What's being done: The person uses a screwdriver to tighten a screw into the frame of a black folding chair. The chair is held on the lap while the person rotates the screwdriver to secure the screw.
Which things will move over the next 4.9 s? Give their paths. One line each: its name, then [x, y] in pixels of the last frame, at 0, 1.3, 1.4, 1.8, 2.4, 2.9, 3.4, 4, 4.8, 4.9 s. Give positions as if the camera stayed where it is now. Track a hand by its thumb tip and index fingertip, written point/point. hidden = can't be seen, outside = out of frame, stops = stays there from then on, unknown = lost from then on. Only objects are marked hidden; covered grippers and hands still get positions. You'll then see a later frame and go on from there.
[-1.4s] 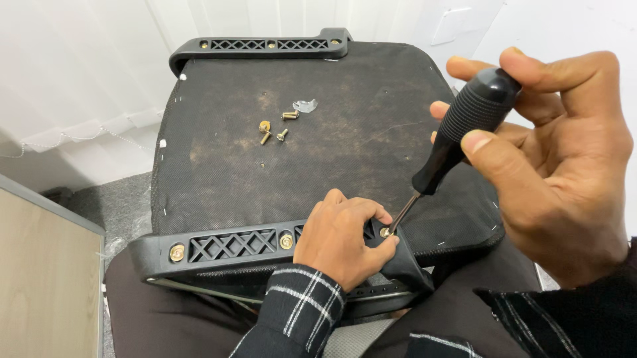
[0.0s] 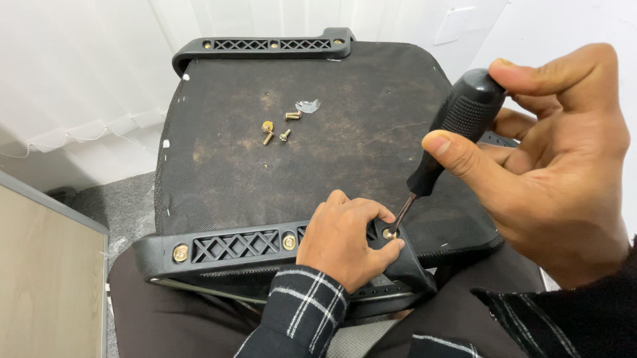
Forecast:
black-handled screwdriver: [446, 147] [445, 144] [444, 145] [435, 148] [439, 146] [451, 148] [459, 148] [449, 148] [457, 144] [459, 143]
left hand: [397, 245]/[384, 226] [397, 245]/[384, 220] [398, 244]/[385, 214] [401, 248]/[384, 212] [392, 237]/[387, 234] [392, 240]/[383, 234] [388, 237]/[382, 234] stops
right hand: [441, 139]/[504, 76] [456, 133]/[492, 73] [468, 131]/[494, 74] [434, 137]/[457, 69] [459, 136]/[467, 69] [483, 138]/[497, 71] [468, 131]/[521, 69] [453, 139]/[504, 78] [455, 132]/[526, 65] [462, 135]/[529, 66]

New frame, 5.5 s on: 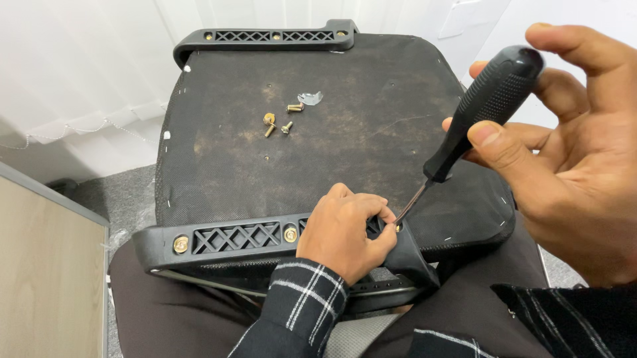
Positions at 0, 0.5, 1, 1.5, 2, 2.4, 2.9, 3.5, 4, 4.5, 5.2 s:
black-handled screwdriver: [465, 132] [471, 137] [473, 142] [480, 142] [485, 134] [480, 137] [466, 138] [451, 133] [445, 143] [453, 149] [446, 150]
right hand: [488, 131]/[535, 33] [513, 133]/[531, 46] [503, 135]/[544, 59] [501, 134]/[549, 61] [498, 135]/[513, 111] [498, 136]/[545, 67] [499, 134]/[523, 55] [471, 134]/[514, 53] [449, 148]/[484, 75] [451, 152]/[500, 85] [457, 157]/[484, 94]

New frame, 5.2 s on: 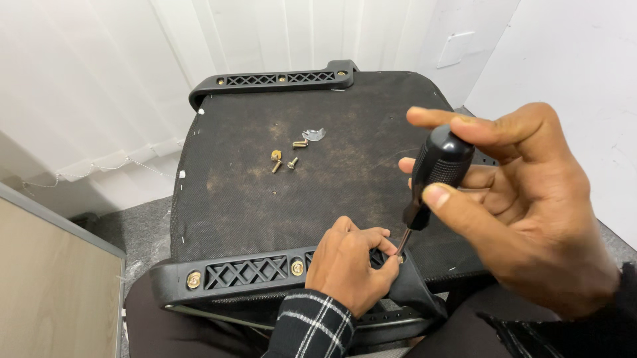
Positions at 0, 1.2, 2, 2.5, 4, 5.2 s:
black-handled screwdriver: [430, 185] [434, 181] [441, 179] [445, 184] [451, 178] [443, 177]
right hand: [441, 191]/[460, 135] [442, 183]/[466, 130] [448, 174]/[459, 112] [464, 189]/[461, 119] [469, 177]/[489, 105] [456, 174]/[492, 107]

